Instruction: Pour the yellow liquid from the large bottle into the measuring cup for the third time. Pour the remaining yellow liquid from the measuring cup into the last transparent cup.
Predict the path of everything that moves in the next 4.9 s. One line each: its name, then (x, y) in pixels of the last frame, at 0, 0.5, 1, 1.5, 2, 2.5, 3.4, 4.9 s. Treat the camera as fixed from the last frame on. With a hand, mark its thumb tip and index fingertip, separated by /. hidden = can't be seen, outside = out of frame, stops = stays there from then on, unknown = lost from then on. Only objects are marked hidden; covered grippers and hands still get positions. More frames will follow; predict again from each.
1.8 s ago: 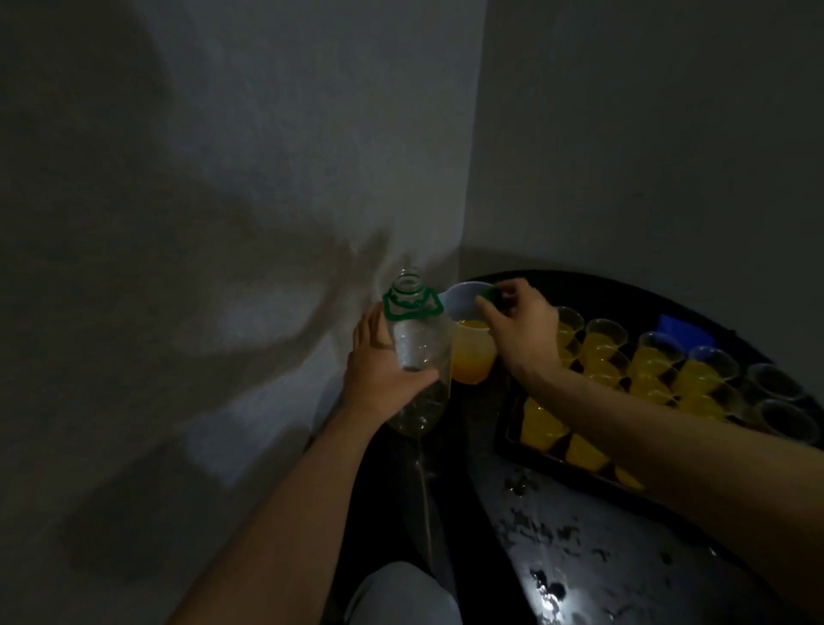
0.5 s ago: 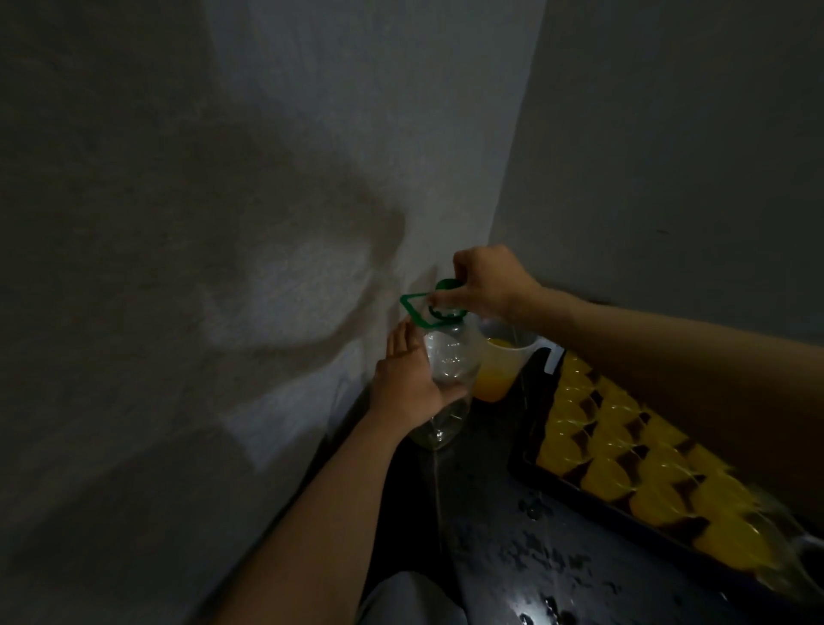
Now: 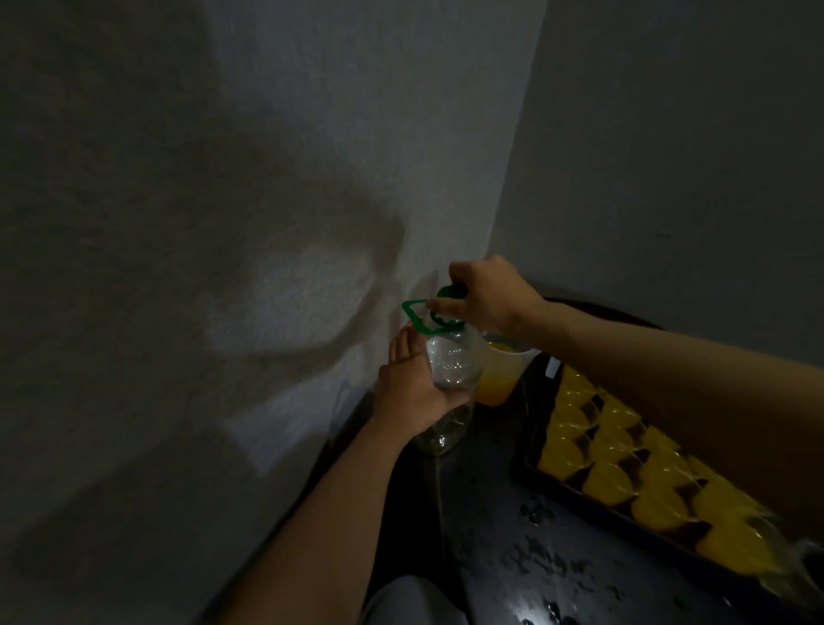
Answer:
clear plastic measuring cup: (502, 367) (502, 367) (502, 367) (502, 367) (502, 367) (502, 367) (507, 339) outside
left hand: (471, 391)/(414, 316) (471, 393)/(414, 317) (481, 390)/(414, 315) (481, 410)/(389, 336) (569, 443)/(515, 375) (570, 369)/(500, 343) (546, 377)/(475, 341) outside/(764, 325)
right hand: (431, 300)/(461, 298) (434, 302)/(460, 295) (427, 303)/(463, 299) (442, 321)/(460, 271) (518, 307)/(525, 275) (561, 294)/(551, 304) (531, 331)/(526, 338) outside

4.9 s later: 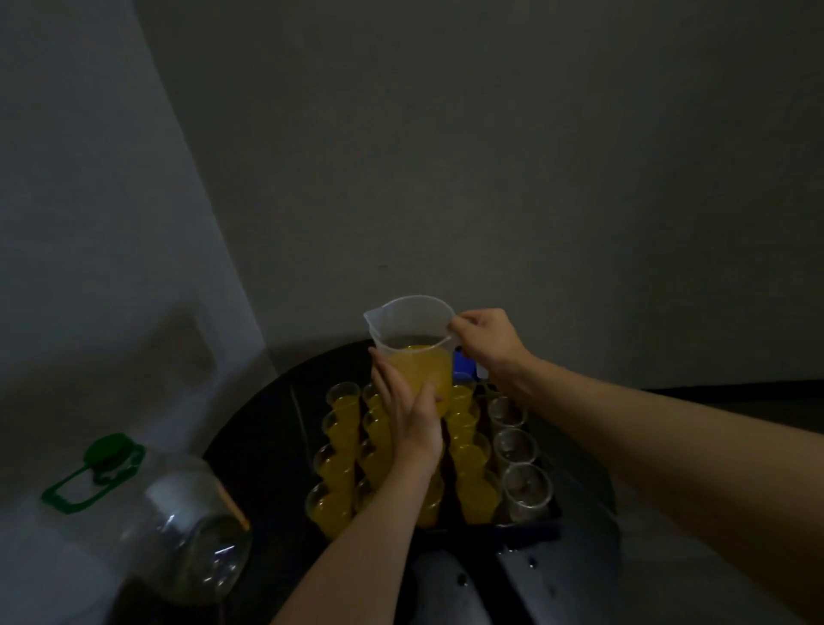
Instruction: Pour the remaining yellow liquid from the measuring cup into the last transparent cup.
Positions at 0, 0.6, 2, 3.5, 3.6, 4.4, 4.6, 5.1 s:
clear plastic measuring cup: (417, 352) (533, 349) (563, 376) (564, 387) stops
left hand: (438, 382)/(374, 340) (556, 375)/(492, 337) (571, 406)/(523, 363) (563, 410)/(522, 375) stops
right hand: (450, 324)/(454, 342) (565, 321)/(568, 340) (566, 324)/(577, 344) (553, 330)/(565, 341) (551, 329)/(563, 341) stops

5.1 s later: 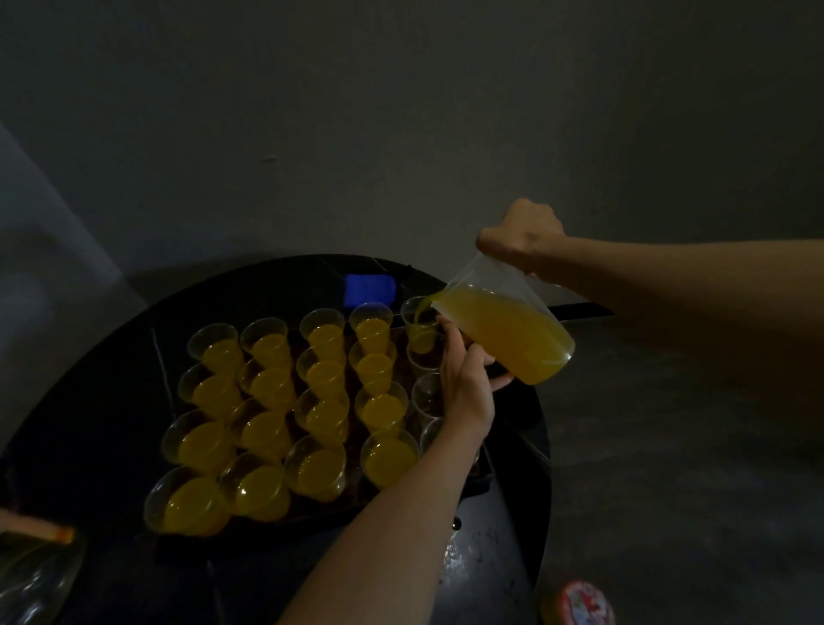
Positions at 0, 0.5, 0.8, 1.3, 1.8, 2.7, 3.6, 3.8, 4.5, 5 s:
clear plastic measuring cup: (503, 318) (505, 321) (505, 322) (504, 321) (504, 321) (498, 314) (525, 361) (523, 360) (525, 362) (530, 364)
left hand: (491, 351)/(448, 305) (486, 355)/(455, 305) (485, 356)/(453, 306) (483, 352)/(456, 302) (479, 352)/(452, 304) (487, 347)/(442, 297) (512, 402)/(460, 340) stops
right hand: (484, 237)/(497, 252) (486, 237)/(500, 254) (486, 238)/(500, 253) (485, 233)/(501, 250) (485, 235)/(500, 249) (492, 232)/(508, 249) (500, 267)/(520, 282) stops

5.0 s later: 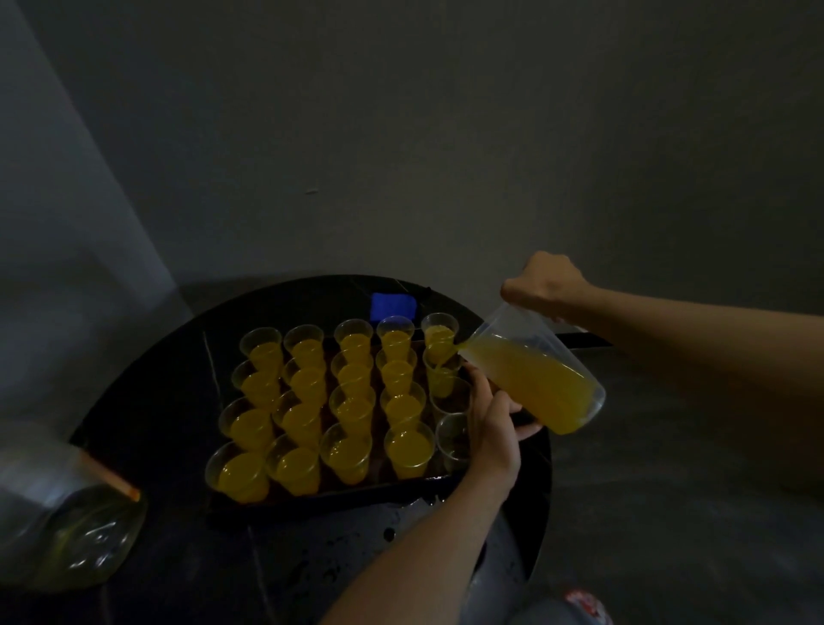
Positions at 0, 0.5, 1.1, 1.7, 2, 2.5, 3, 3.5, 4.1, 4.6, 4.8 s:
clear plastic measuring cup: (532, 367) (534, 367) (533, 365) (530, 363) (532, 362) (530, 366) (526, 367) (544, 412) (546, 422) (552, 420) (553, 420)
left hand: (515, 400)/(474, 349) (518, 398)/(476, 347) (512, 395)/(476, 344) (509, 394)/(474, 343) (510, 393)/(473, 346) (506, 389)/(475, 344) (508, 394)/(472, 348) (520, 451)/(483, 392) (514, 457)/(481, 400) (520, 454)/(492, 395) (518, 448)/(490, 396)
right hand: (506, 286)/(522, 300) (505, 286)/(522, 300) (505, 285)/(522, 296) (500, 281)/(517, 293) (499, 282)/(518, 294) (500, 281)/(518, 293) (518, 287)/(531, 300) (520, 319)/(541, 332) (515, 324)/(537, 338) (517, 320)/(537, 331) (513, 319)/(535, 330)

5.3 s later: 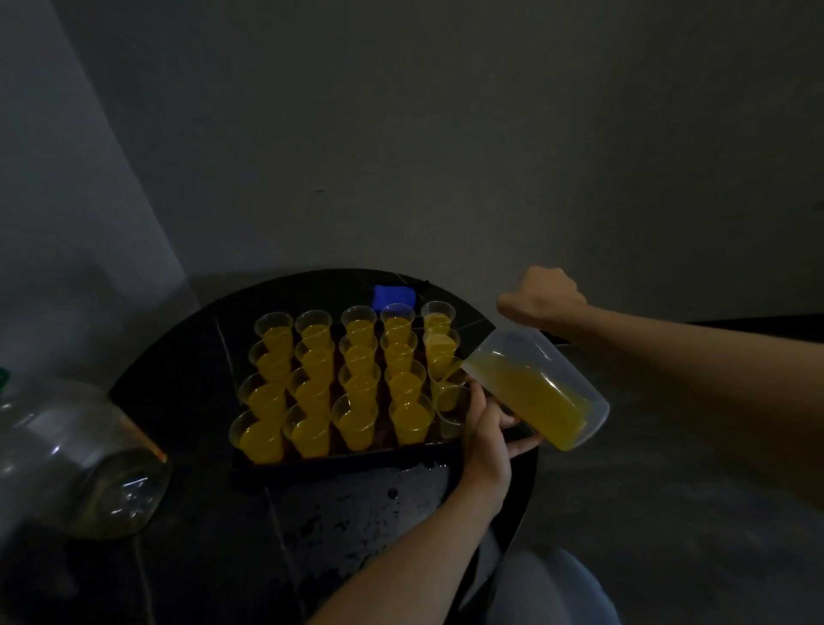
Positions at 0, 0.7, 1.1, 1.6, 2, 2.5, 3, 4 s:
clear plastic measuring cup: (536, 384) (534, 385) (534, 384) (537, 385) (537, 382) (534, 384) (529, 382) (540, 411)
left hand: (506, 411)/(488, 364) (504, 407)/(487, 364) (502, 409)/(484, 365) (505, 407)/(491, 364) (506, 402)/(492, 365) (503, 406)/(488, 366) (495, 405)/(484, 367) (507, 436)/(487, 403)
right hand: (507, 300)/(523, 309) (504, 299)/(523, 310) (501, 301)/(521, 311) (503, 301)/(523, 311) (500, 298)/(519, 307) (506, 301)/(524, 312) (505, 304)/(524, 314) (501, 330)/(520, 341)

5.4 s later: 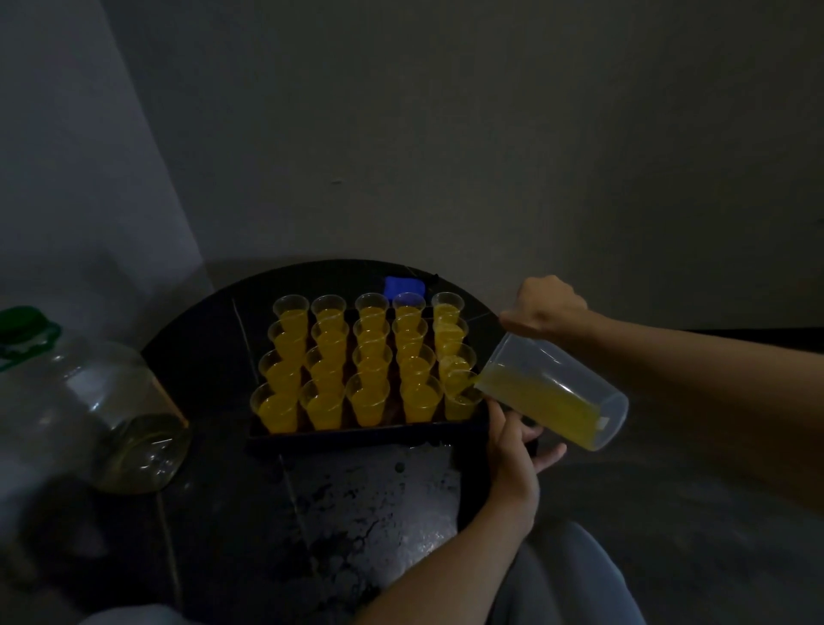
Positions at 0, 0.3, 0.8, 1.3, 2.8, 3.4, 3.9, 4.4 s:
clear plastic measuring cup: (551, 390) (548, 391) (549, 391) (551, 390) (398, 288) (189, 266) (167, 300) (167, 326)
left hand: (521, 410)/(498, 382) (520, 414)/(496, 384) (521, 414)/(495, 386) (521, 419)/(499, 385) (388, 322)/(350, 276) (180, 291)/(134, 257) (140, 297)/(139, 312) (168, 333)/(128, 335)
right hand: (502, 312)/(522, 319) (498, 315)/(520, 322) (499, 313)/(521, 321) (497, 313)/(515, 321) (433, 216)/(444, 245) (227, 219)/(225, 234) (198, 270)/(189, 269) (201, 300)/(195, 297)

